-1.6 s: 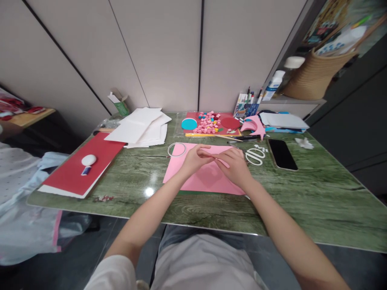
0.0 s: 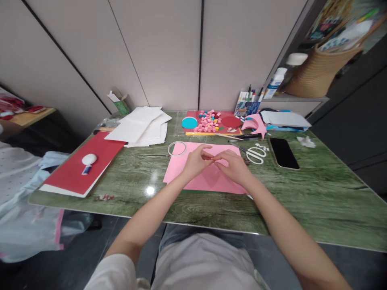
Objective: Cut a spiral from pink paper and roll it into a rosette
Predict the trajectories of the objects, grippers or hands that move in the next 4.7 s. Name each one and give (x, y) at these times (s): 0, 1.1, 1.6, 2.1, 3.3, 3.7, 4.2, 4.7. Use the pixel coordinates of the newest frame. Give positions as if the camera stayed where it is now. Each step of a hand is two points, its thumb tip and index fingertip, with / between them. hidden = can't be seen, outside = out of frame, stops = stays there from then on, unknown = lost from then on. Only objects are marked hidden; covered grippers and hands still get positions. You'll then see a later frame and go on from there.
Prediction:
small pink paper rosette: (213, 159) (216, 157) (217, 155) (216, 156) (218, 152) (218, 153) stops
right hand: (217, 163)/(214, 161) (219, 159)/(217, 159) (220, 158)/(218, 155) (219, 159)/(217, 157) (224, 159)/(221, 157) (224, 160)/(221, 156) (224, 160)/(220, 156) (222, 160)/(218, 152)

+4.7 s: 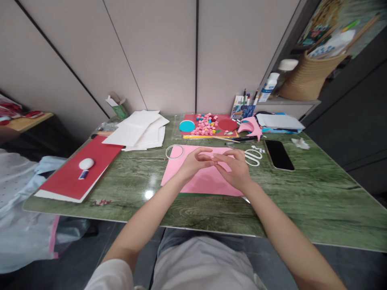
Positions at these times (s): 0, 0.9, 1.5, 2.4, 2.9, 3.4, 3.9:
left hand: (214, 163)/(213, 151) (215, 164)/(213, 151) (216, 164)/(213, 152) (216, 164)/(216, 159) (217, 164)/(218, 158) (216, 163)/(215, 159) (215, 163)/(214, 160)
right hand: (218, 163)/(213, 155) (218, 162)/(217, 155) (219, 163)/(216, 156) (220, 164)/(216, 159) (220, 163)/(216, 158) (221, 160)/(221, 155) (217, 159)/(215, 156)

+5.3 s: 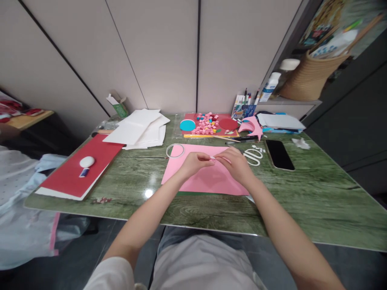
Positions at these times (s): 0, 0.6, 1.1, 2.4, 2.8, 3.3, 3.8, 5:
right hand: (218, 158)/(215, 158) (217, 162)/(216, 162) (216, 163)/(215, 162) stops

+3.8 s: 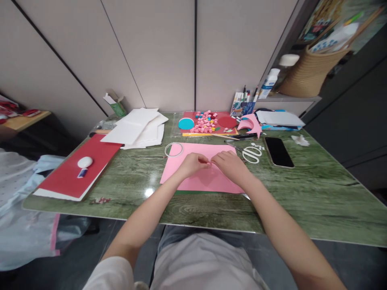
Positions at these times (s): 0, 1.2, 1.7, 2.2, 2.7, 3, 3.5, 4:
small pink paper rosette: (209, 163) (209, 163) (210, 163) (211, 163) (212, 165) (212, 164) (211, 154) (213, 157)
left hand: (211, 166)/(210, 164) (210, 166)/(209, 165) (210, 166)/(210, 164) (211, 167)/(211, 165) (215, 169)/(212, 165) (215, 168)/(212, 165) (214, 157)/(212, 156) (216, 162)/(211, 158)
right hand: (215, 164)/(213, 163) (214, 164)/(213, 164) (214, 163)/(215, 164) (216, 161)/(216, 162) (253, 143)/(254, 144) (263, 144)/(259, 143) (223, 159)/(218, 156) (220, 162)/(217, 162)

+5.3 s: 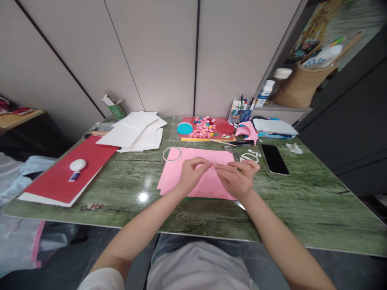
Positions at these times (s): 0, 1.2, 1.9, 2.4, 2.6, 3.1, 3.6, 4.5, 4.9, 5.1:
left hand: (210, 163)/(213, 167) (211, 167)/(213, 167) (210, 166)/(214, 166) (211, 166)/(213, 168) (211, 166)/(213, 167) (210, 167)/(213, 166) (209, 166)/(212, 167) (212, 165)/(210, 160) (209, 163)/(208, 158) (206, 160)/(204, 156)
right hand: (219, 170)/(217, 173) (216, 168)/(218, 164) (216, 168)/(216, 166) (216, 169)/(217, 168) (217, 168)/(218, 166) (215, 168)/(219, 164) (214, 167)/(219, 158) (212, 165)/(219, 156) stops

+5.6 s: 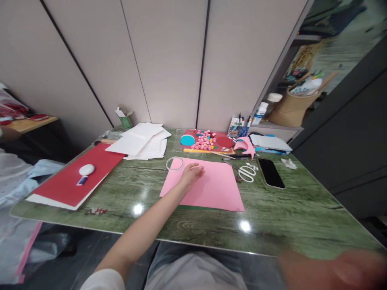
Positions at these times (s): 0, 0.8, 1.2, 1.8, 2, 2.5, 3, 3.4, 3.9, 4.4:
small pink paper rosette: (203, 171) (207, 171) (209, 172) (210, 172) stops
thin wooden stick: (224, 155) (221, 153) (220, 149) (231, 175) (228, 175) (228, 176) (227, 178) (224, 179) (220, 180) (222, 181)
left hand: (203, 166)/(199, 164) (208, 170)/(205, 166) (210, 172)/(210, 169) (211, 173)/(210, 169) (211, 173)/(210, 170) stops

